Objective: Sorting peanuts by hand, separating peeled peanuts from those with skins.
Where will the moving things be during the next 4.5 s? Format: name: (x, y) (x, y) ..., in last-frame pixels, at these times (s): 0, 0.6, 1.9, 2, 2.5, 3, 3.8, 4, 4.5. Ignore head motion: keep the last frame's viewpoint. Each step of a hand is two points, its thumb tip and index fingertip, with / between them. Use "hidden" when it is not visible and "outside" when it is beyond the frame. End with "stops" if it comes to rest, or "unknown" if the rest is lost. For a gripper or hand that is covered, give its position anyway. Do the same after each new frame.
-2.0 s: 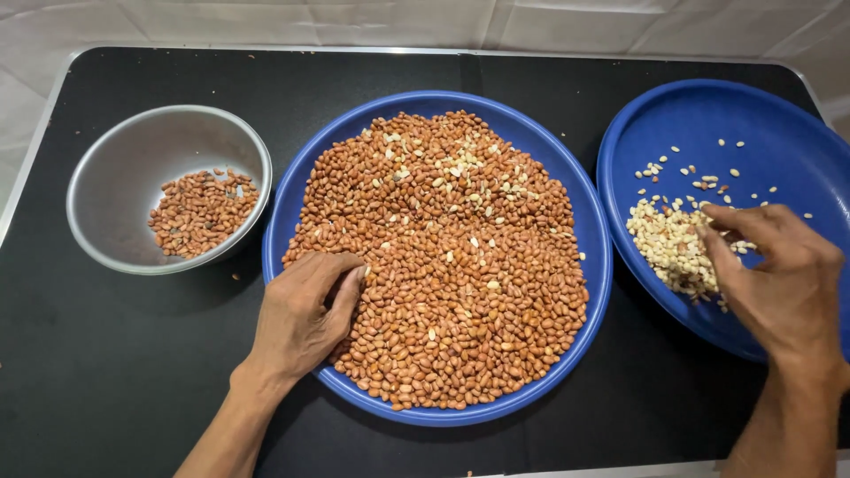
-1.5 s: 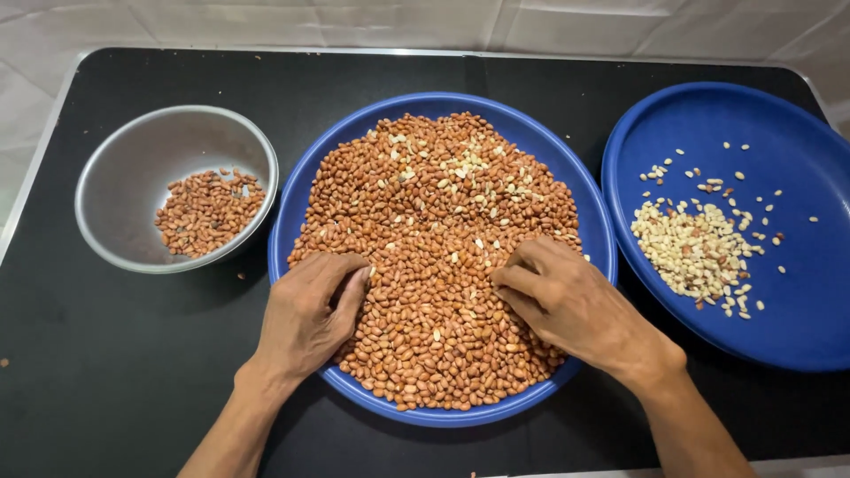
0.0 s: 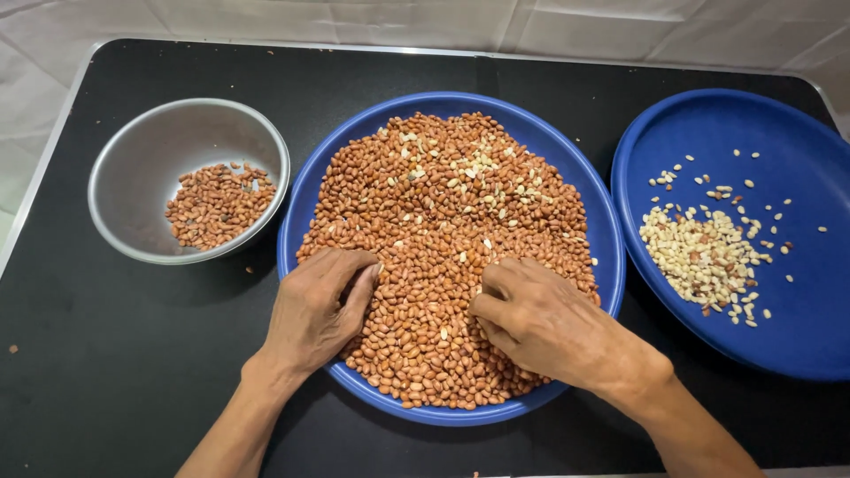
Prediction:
peeled peanut: (444, 333) (444, 333) (531, 315) (573, 303) hidden hidden hidden hidden hidden
left hand: (372, 271)/(374, 266) (374, 271)/(377, 262) (383, 273)/(379, 268) (411, 299)/(406, 293) (483, 347)/(476, 336) (401, 294)/(401, 289) (478, 260)/(464, 241) (493, 300)/(495, 270) (399, 253)/(411, 241)
right hand: (482, 317)/(496, 324) (721, 251)/(723, 251) (539, 322)/(531, 315) (579, 314)/(576, 304) (714, 286)/(714, 280) (728, 296)/(728, 288) (532, 268)/(527, 261) (534, 266)/(529, 256) (545, 275)/(534, 267)

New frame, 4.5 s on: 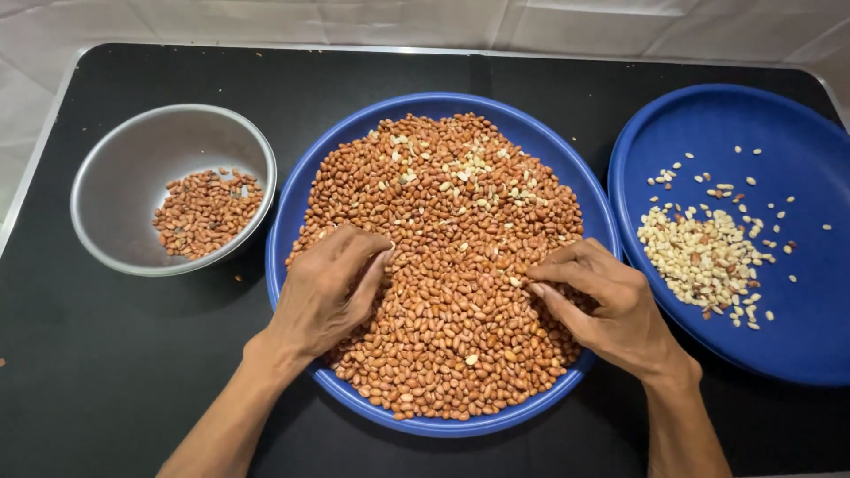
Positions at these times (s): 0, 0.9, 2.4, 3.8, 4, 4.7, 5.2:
left hand: (386, 260)/(398, 248) (393, 264)/(394, 252) (431, 330)/(425, 314) (366, 241)/(374, 234) stops
right hand: (536, 281)/(525, 273) (562, 310)/(566, 279) (708, 264)/(710, 255) (510, 271)/(499, 268) (533, 267)/(527, 259) (453, 304)/(451, 292) (439, 299)/(435, 295)

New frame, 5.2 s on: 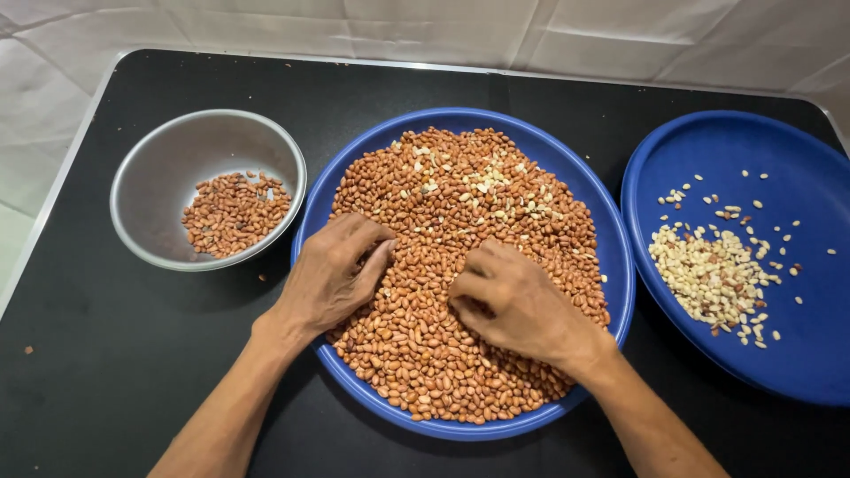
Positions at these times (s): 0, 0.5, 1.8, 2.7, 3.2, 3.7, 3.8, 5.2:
left hand: (391, 246)/(395, 240) (387, 245)/(391, 241) (376, 197)/(359, 217) (380, 216)/(366, 232) (380, 217)/(371, 229) (417, 219)/(406, 210) (451, 231)/(439, 224) (386, 253)/(391, 247)
right hand: (456, 305)/(453, 301) (624, 280)/(622, 275) (621, 228)/(607, 219) (609, 278)/(607, 274) (619, 247)/(609, 232) (548, 217)/(535, 203) (526, 206)/(508, 202) (569, 352)/(557, 316)

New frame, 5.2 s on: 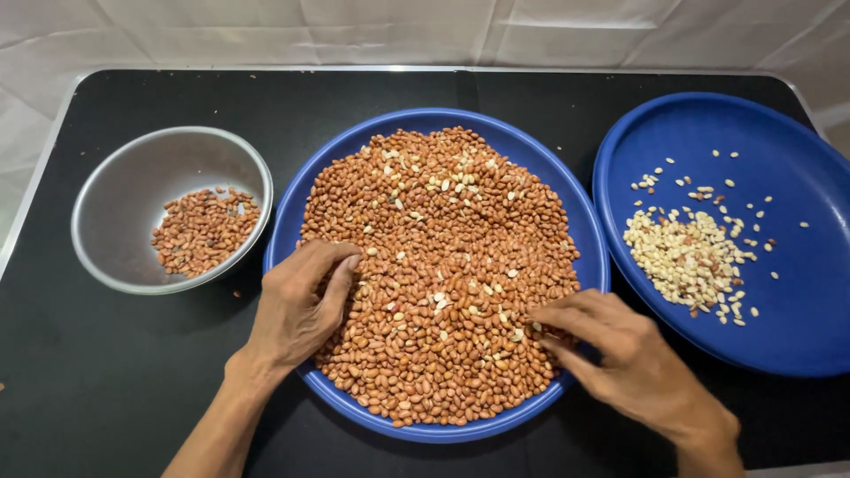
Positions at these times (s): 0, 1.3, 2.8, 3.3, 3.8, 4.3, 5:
right hand: (544, 349)/(529, 314) (532, 346)/(532, 345) (505, 329)/(498, 309) (515, 331)/(513, 313) (670, 262)/(674, 246) (504, 319)/(502, 299) (502, 348)/(496, 341)

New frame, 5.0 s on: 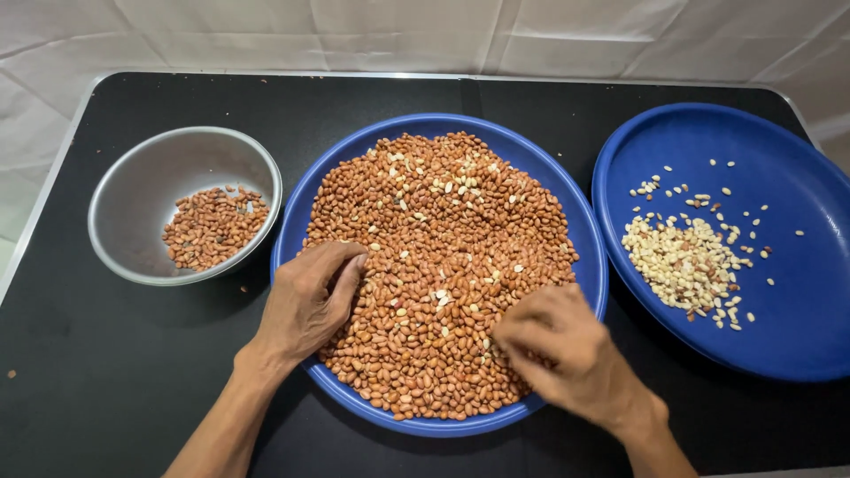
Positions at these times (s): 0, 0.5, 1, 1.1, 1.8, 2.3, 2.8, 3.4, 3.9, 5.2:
peeled peanut: (486, 343) (518, 338) (553, 333) (551, 333) hidden hidden hidden hidden hidden hidden
left hand: (362, 262)/(367, 256) (364, 262)/(366, 256) (365, 263)/(367, 256) (365, 263)/(367, 255) (363, 262)/(365, 256) (364, 263)/(366, 255) (365, 262)/(367, 256) (365, 263)/(367, 257) (451, 346)/(450, 341) (405, 324)/(405, 317)
right hand: (501, 343)/(496, 335) (486, 347)/(490, 345) (550, 337)/(561, 327) (546, 337)/(559, 327) (490, 356)/(487, 351) (629, 274)/(624, 276) (508, 358)/(503, 346) (495, 352)/(500, 355) (651, 297)/(656, 288) (511, 312)/(511, 304)

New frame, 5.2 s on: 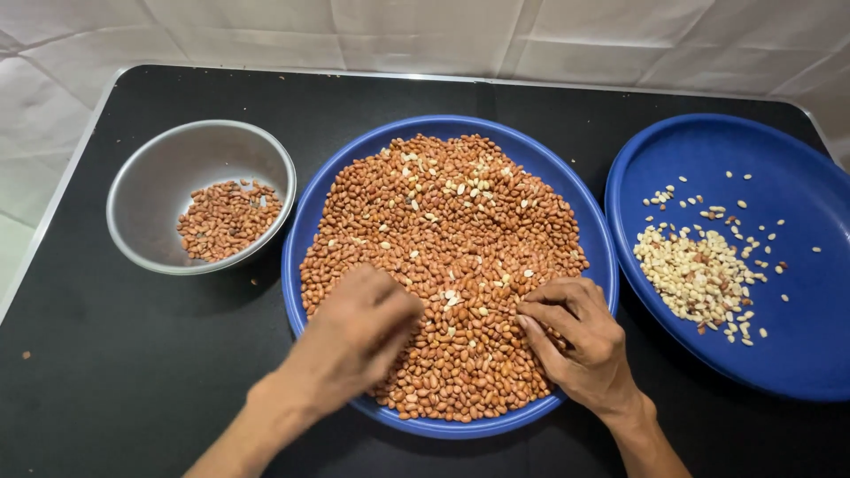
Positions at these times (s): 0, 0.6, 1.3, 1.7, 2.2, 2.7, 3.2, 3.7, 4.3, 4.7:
left hand: (414, 324)/(414, 317) (427, 333)/(422, 326) (295, 231)/(300, 226) (441, 311)/(435, 300) (447, 308)/(441, 305) (343, 262)/(354, 244) (400, 334)/(392, 326) (405, 345)/(397, 347) (245, 203)/(246, 204) (384, 347)/(386, 335)

